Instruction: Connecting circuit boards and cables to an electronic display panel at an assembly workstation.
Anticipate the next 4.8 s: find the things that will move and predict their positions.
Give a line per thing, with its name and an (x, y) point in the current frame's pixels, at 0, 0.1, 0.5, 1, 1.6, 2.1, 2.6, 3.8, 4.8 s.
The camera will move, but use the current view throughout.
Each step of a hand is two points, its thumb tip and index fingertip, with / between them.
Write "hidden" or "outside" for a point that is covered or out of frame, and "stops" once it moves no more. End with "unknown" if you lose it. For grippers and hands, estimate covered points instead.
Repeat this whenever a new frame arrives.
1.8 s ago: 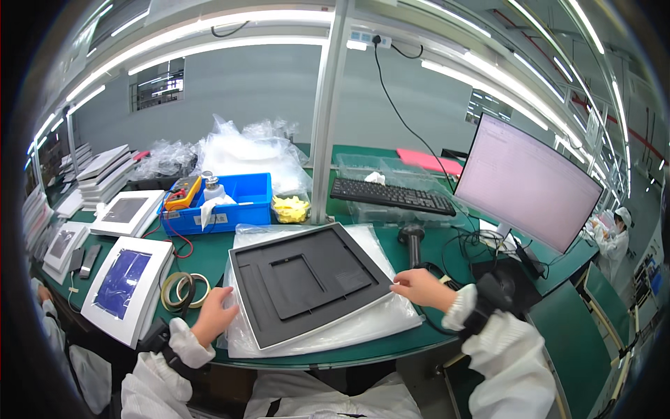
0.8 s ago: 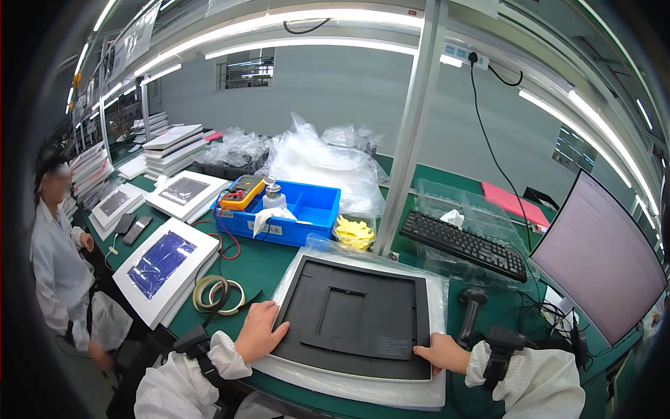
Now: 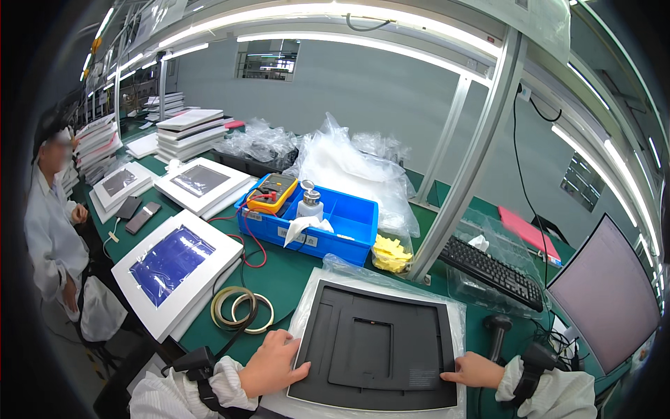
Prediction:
black plastic back cover: (375, 348) (371, 347) (370, 344) (361, 335) (405, 311) (505, 279) (498, 260) (463, 243) (463, 242)
roll of black tape with white core: (252, 312) (252, 312) (252, 312) (252, 312) (252, 312) (252, 312) (252, 312) (252, 312) (249, 258)
left hand: (309, 368)/(298, 346) (305, 369)/(294, 347) (305, 360)/(290, 347) (300, 342)/(293, 329) (392, 311)/(395, 286) (295, 346)/(284, 313) (282, 359)/(278, 354) (249, 328)/(248, 322) (255, 277)/(250, 275)
right hand: (442, 377)/(461, 374) (432, 358)/(453, 350) (374, 300)/(380, 293) (381, 291)/(381, 289) (416, 400)/(419, 360) (529, 327)/(536, 317) (538, 290)/(542, 272) (509, 265)/(505, 260) (494, 286)/(489, 281)

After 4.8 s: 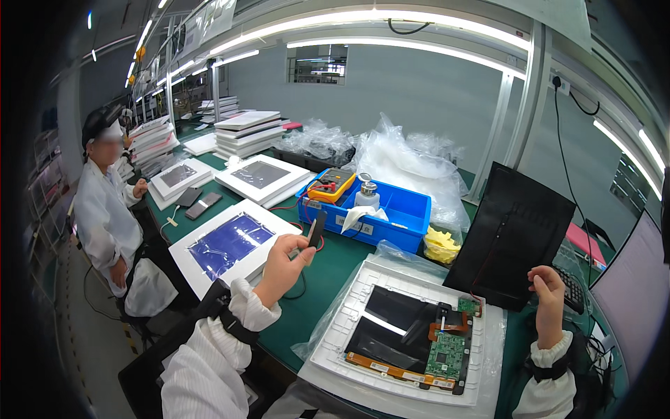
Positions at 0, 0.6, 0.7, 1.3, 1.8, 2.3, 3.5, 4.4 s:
roll of black tape with white core: (311, 237) (451, 294) (471, 271) (439, 304) (413, 328) (421, 333) hidden (341, 240)
short piece of black tape: hidden hidden hidden hidden hidden hidden (441, 371) (446, 332)
left hand: (315, 254)/(310, 252) (437, 323)/(436, 314) (470, 302)/(470, 292) (433, 336)/(440, 318) (408, 358)/(425, 352) (434, 353)/(428, 351) (438, 361)/(440, 358) (355, 250)/(354, 245)
right hand: (537, 277)/(533, 271) (532, 283)/(528, 276) (524, 287)/(520, 279) (461, 342)/(464, 335) (435, 360)/(435, 352) (441, 355)/(440, 349) (445, 362)/(449, 358) (449, 341)/(445, 334)

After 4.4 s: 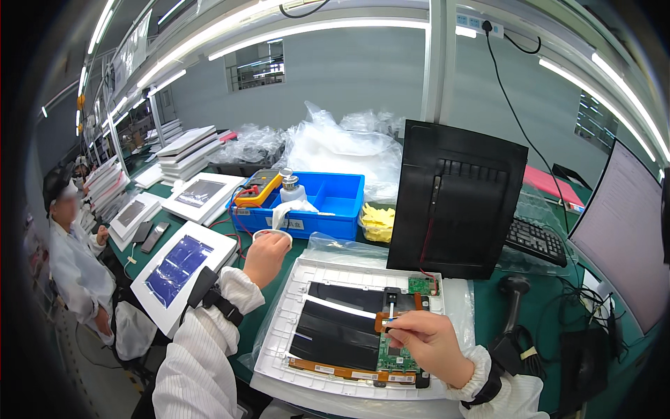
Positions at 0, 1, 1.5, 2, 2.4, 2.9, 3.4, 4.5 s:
roll of black tape with white core: (272, 242) (272, 260) stops
short piece of black tape: (387, 325) (374, 353) (375, 355) (379, 363) (380, 361) (380, 323) (316, 284) (357, 307)
small yellow tape backing paper: hidden hidden hidden (383, 373) (383, 371) (391, 330) hidden hidden
left hand: (289, 249)/(286, 244) (365, 356)/(364, 351) (365, 359)/(364, 356) (369, 356)/(367, 348) (373, 357)/(371, 349) (370, 325)/(370, 324) (307, 286)/(308, 286) (335, 334)/(341, 327)
right hand: (393, 334)/(385, 327) (382, 355)/(373, 354) (380, 360)/(375, 361) (379, 361)/(374, 362) (380, 356)/(379, 352) (396, 339)/(395, 337) (376, 206)/(377, 206) (365, 315)/(366, 321)

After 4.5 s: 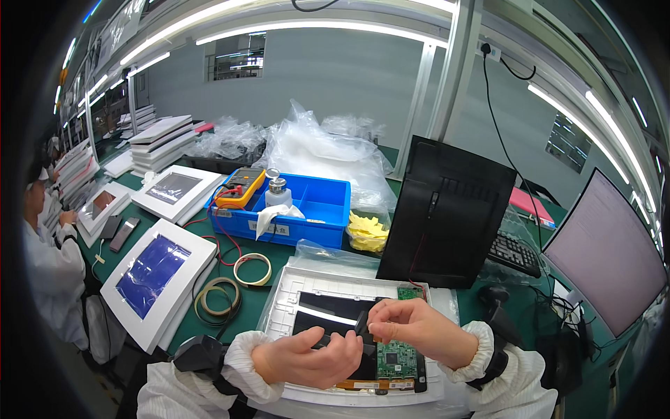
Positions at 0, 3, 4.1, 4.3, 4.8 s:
short piece of black tape: (362, 323) (409, 298) hidden hidden hidden
left hand: (342, 351)/(347, 344) (391, 317)/(395, 302) (397, 320)/(398, 303) (401, 320)/(400, 303) (335, 275)/(336, 264)
right hand: (372, 330)/(371, 335) (403, 299)/(408, 298) (404, 299)/(411, 298) (410, 296)/(414, 292) (415, 311)/(408, 305)

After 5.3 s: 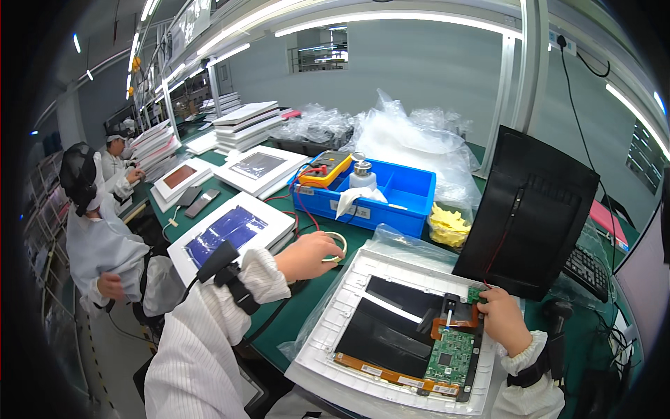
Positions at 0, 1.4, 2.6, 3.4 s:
roll of black tape with white core: (329, 247) (434, 286) (449, 299) (443, 317)
left hand: (333, 264)/(339, 257) (426, 319)/(432, 312) (440, 333)/(450, 327) (446, 339)/(454, 328)
right hand: (485, 313)/(480, 309) (492, 294)/(486, 287) (483, 307)/(474, 306) (463, 329)/(466, 326)

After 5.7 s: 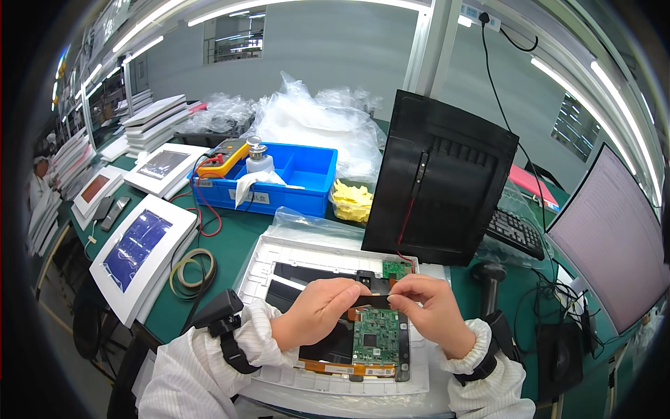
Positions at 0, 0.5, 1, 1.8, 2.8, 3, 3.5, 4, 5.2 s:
roll of black tape with white core: (345, 293) (346, 297) (346, 302) (346, 317) (347, 286) (348, 287) (347, 291) stops
left hand: (358, 289)/(367, 301) (365, 303)/(365, 299) (361, 300)/(368, 300) (372, 330)/(380, 319) (369, 310)/(363, 313) (368, 311)/(363, 314) (367, 317)/(364, 316) (366, 321)/(364, 318) (362, 318)/(365, 312)
right hand: (390, 300)/(390, 298) (396, 295)/(393, 294) (388, 306)/(385, 303) (396, 301)/(386, 301) (402, 290)/(392, 292) (401, 291)/(391, 293) (379, 318)/(379, 307) (379, 320)/(378, 309) (389, 309)/(391, 303)

